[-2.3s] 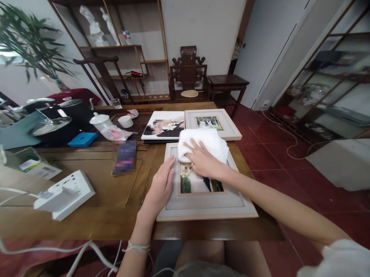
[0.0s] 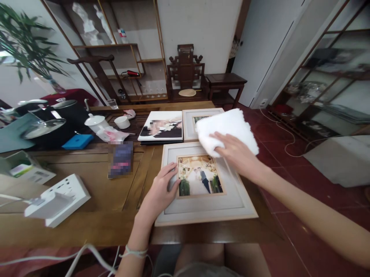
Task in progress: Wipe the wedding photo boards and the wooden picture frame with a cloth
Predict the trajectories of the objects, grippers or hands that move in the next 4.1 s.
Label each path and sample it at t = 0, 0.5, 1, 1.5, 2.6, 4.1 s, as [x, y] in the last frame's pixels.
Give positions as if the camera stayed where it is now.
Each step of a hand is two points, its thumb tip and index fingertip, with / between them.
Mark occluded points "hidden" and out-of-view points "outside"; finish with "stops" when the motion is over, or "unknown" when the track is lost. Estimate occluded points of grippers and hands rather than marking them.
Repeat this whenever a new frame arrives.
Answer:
white folded cloth: [227, 132] [228, 170] [225, 161] [226, 161] [227, 178] [214, 189]
right hand: [230, 151]/[215, 151] [224, 193]/[212, 189] [221, 180]/[208, 174] [216, 183]/[205, 179] [217, 205]/[207, 201] [204, 220]/[190, 209]

